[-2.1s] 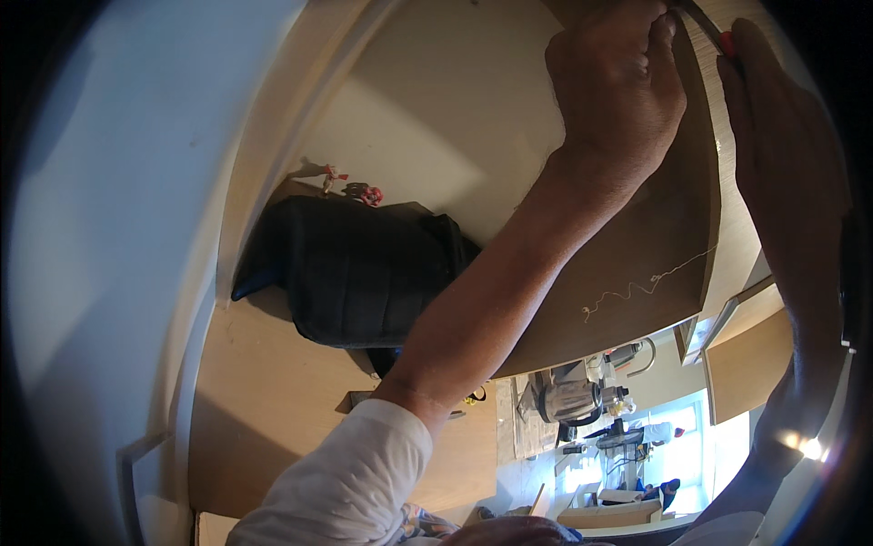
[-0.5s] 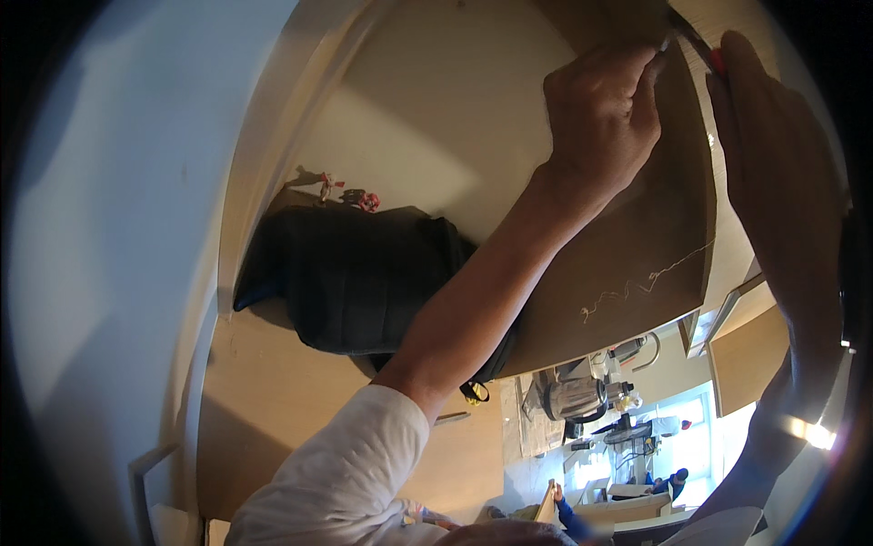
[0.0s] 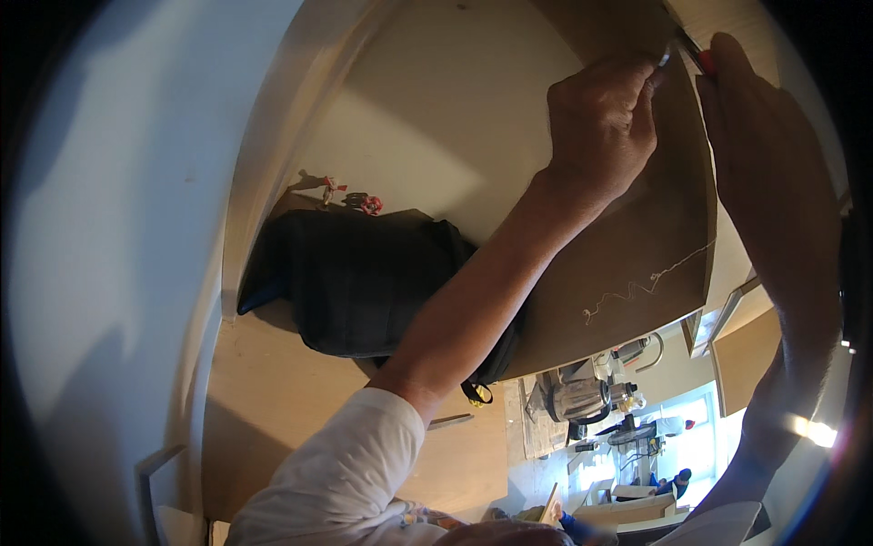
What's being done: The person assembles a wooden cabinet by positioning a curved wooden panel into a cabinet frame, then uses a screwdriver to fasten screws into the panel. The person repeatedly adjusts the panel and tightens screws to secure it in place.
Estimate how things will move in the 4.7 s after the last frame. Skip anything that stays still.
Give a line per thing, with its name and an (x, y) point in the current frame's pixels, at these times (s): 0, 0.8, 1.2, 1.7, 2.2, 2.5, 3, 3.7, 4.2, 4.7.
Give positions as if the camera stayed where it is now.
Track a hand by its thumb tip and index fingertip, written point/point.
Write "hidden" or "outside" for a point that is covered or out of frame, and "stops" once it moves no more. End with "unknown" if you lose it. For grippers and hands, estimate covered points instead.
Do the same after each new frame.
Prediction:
red and black utility knife: (707, 61) (718, 130) (759, 248) (790, 176) (703, 53) (706, 56) (710, 59) (699, 77) stops
short strip of wood edge banding: (663, 59) (648, 144) (498, 94) (510, 100) (525, 107) (536, 142) hidden hidden (347, 374) (347, 374)
left hand: (643, 74)/(651, 74) (627, 161)/(629, 158) (553, 135)/(538, 98) (720, 33)/outside (562, 134)/(555, 112) (557, 161)/(554, 142) (565, 222)/(581, 236) (650, 38)/(652, 52) (665, 24)/(677, 58) (667, 37)/(688, 65)
right hand: (717, 89)/(710, 53) (716, 151)/(715, 131) (746, 245)/(742, 249) (776, 183)/(763, 166) (713, 105)/(710, 76) (713, 105)/(711, 75) (714, 113)/(715, 83) (709, 119)/(709, 90) (706, 116)/(705, 85) (716, 115)/(716, 84)

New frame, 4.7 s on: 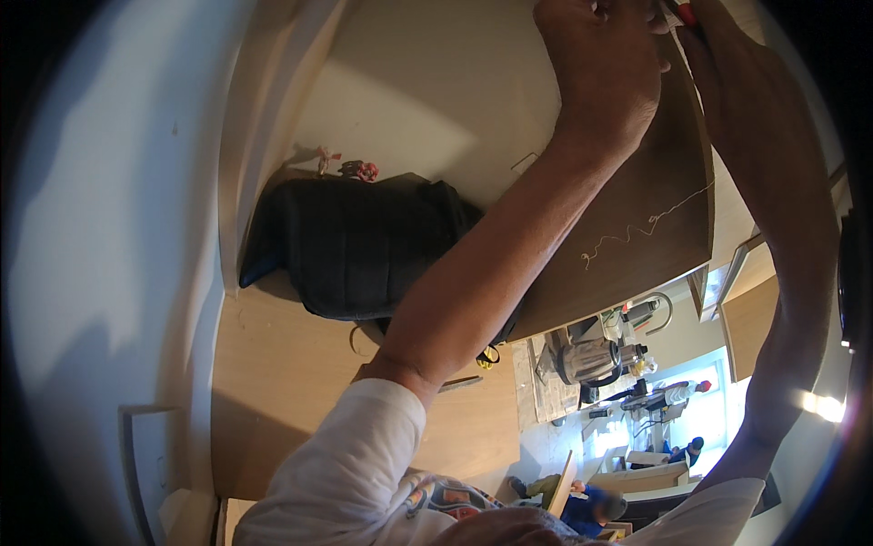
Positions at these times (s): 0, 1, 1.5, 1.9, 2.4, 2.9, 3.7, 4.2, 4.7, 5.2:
red and black utility knife: (686, 14) (700, 41) (689, 38) (720, 87) (725, 129) (721, 123) (723, 134) (625, 347) (484, 415) (484, 415)
brown plywood panel: hidden hidden hidden hidden hidden (659, 440) (659, 440) (659, 440) (659, 440) (618, 432)
long metal file: (457, 384) (457, 384) (457, 384) (457, 384) (457, 384) (457, 384) (457, 384) (457, 384) (454, 383) (493, 385)
long thin curly wood shaving: hidden hidden hidden (649, 61) (666, 114) (676, 121) (649, 114) (596, 183) (540, 249) (489, 304)
left hand: outside (630, 5)/(638, 22) (639, 35)/(645, 40) (630, 76)/(634, 80) (635, 125)/(635, 133) (657, 148)/(656, 154) (615, 139)/(614, 141) (552, 288)/(543, 298) (431, 390)/(419, 387) (501, 407)/(498, 398)
right hand: (702, 49)/(699, 20) (708, 67)/(707, 41) (707, 83)/(707, 56) (720, 104)/(724, 82) (724, 140)/(730, 128) (720, 135)/(726, 126) (718, 143)/(727, 136) (605, 361)/(609, 354) (532, 409)/(541, 403) (601, 444)/(580, 439)

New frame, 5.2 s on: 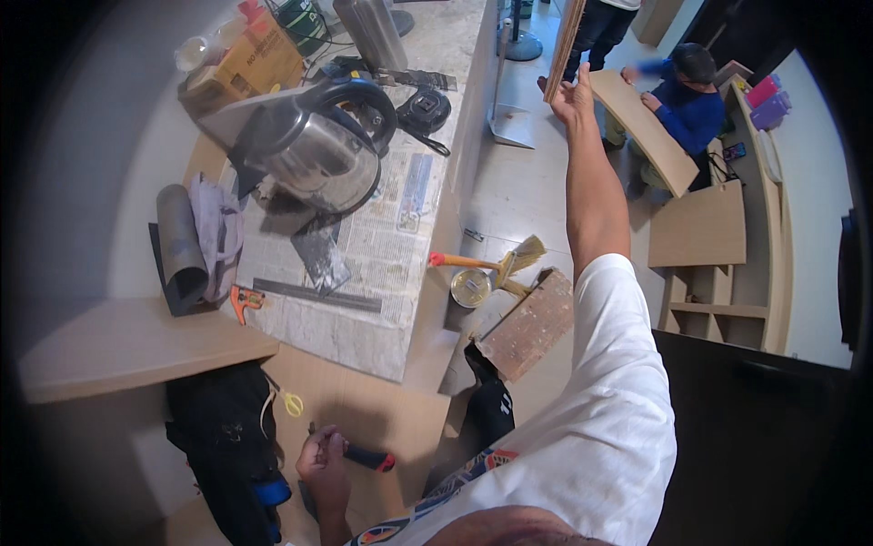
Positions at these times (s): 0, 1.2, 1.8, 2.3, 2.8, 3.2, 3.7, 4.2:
brown plywood panel: (565, 44) (462, 544) hidden outside (140, 494) (122, 474) (132, 470) (138, 470)
long metal file: (312, 431) (317, 461) stops
left hand: (337, 438)/(332, 425) outside/(393, 523) outside outside outside outside stops
right hand: (581, 65)/(558, 84) (635, 395)/(623, 388) outside outside/(181, 522) (127, 481)/(119, 464) (101, 463)/(92, 446) (146, 515)/(138, 479) (58, 325)/(53, 298)

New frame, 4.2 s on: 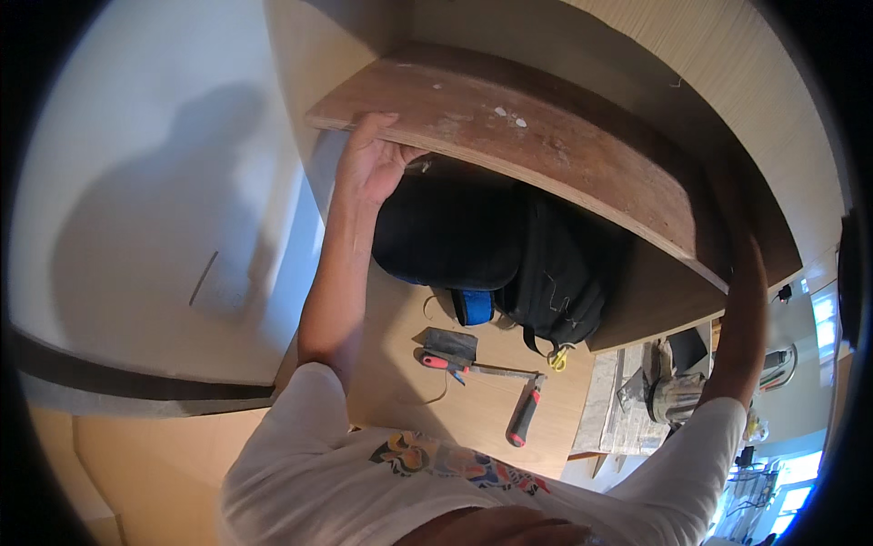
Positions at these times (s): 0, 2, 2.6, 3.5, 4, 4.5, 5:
brown plywood panel: (546, 143) (540, 155) (516, 109) (510, 125) (547, 159) (530, 165) (529, 170)
left hand: (392, 114)/(404, 95) (326, 93)/(338, 89) (307, 85)/(336, 87) (350, 232)/(363, 222) (327, 111)/(346, 97) (331, 125)/(344, 108) (332, 115)/(342, 106)
right hand: (705, 191)/(710, 183) (612, 311)/(602, 296) (548, 339)/(563, 330) (554, 359)/(565, 354) (684, 186)/(684, 184) (676, 174)/(677, 175) (675, 174)/(675, 172)

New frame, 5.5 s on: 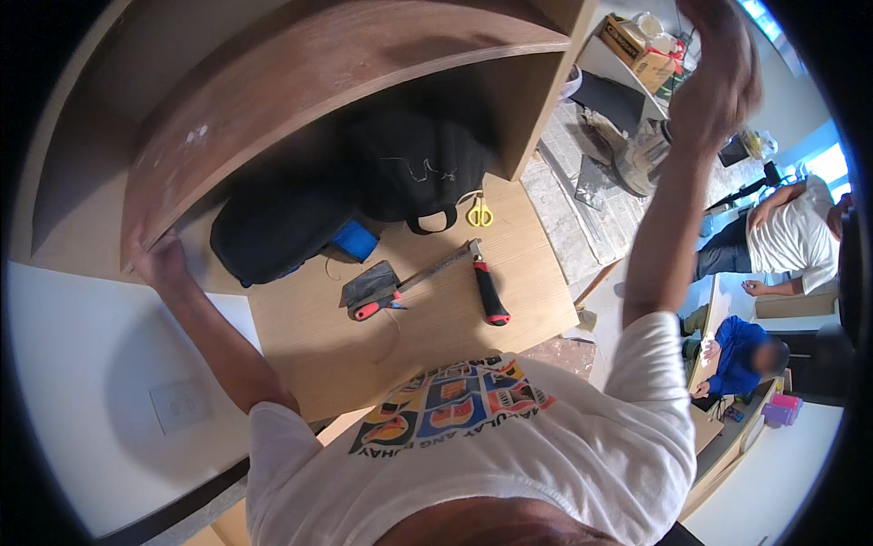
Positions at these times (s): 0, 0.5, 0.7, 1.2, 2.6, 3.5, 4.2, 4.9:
brown plywood panel: (307, 89) (262, 95) (270, 85) (261, 92) (329, 48) (329, 48) (329, 48) (333, 75)
left hand: (138, 222)/(142, 207) (134, 210)/(137, 185) (144, 199)/(143, 187) (147, 187)/(148, 165) (369, 339)/(369, 332) (364, 334)/(362, 322) (349, 343)/(347, 330) (134, 225)/(151, 196)
right hand: (689, 4)/outside (464, 9)/outside (491, 53)/outside (341, 100)/(330, 57) (507, 282)/(508, 278) (432, 157)/(458, 137) (506, 199)/(507, 192) (455, 85)/(438, 81)

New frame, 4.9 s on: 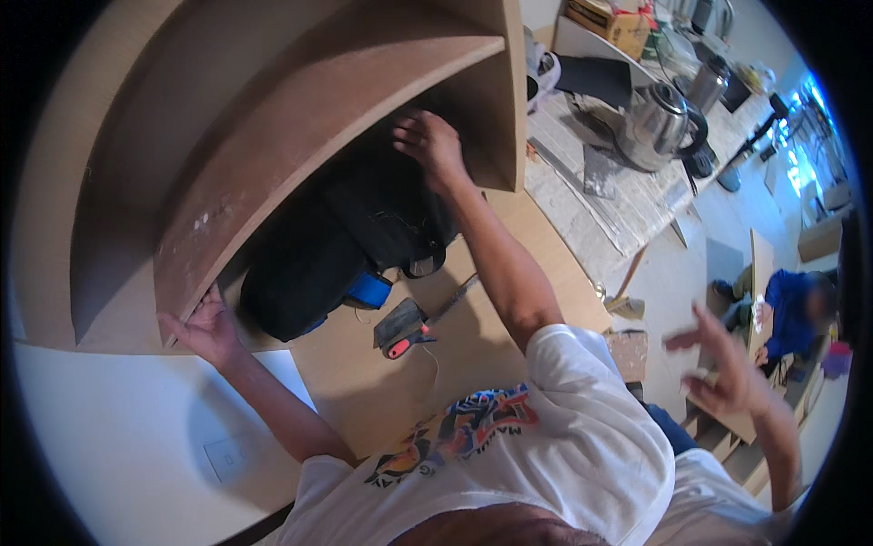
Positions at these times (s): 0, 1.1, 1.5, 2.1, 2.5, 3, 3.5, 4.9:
brown plywood panel: (300, 143) (314, 111) (303, 120) (308, 122) (459, 314) (523, 361) (733, 390) hidden
left hand: (162, 308)/(173, 279) (166, 290)/(173, 275) (171, 301)/(175, 284) (231, 340)/(231, 317) (296, 396)/(295, 372) (391, 445)/(397, 417) (587, 444)/(609, 399) (443, 349)/(438, 333)
right hand: (424, 115)/(409, 116) (433, 57)/(415, 48) (630, 165)/(604, 140) (595, 178)/(563, 156) (654, 300)/(641, 265) (702, 395)/(700, 354) (599, 353)/(572, 320) (497, 124)/(484, 124)

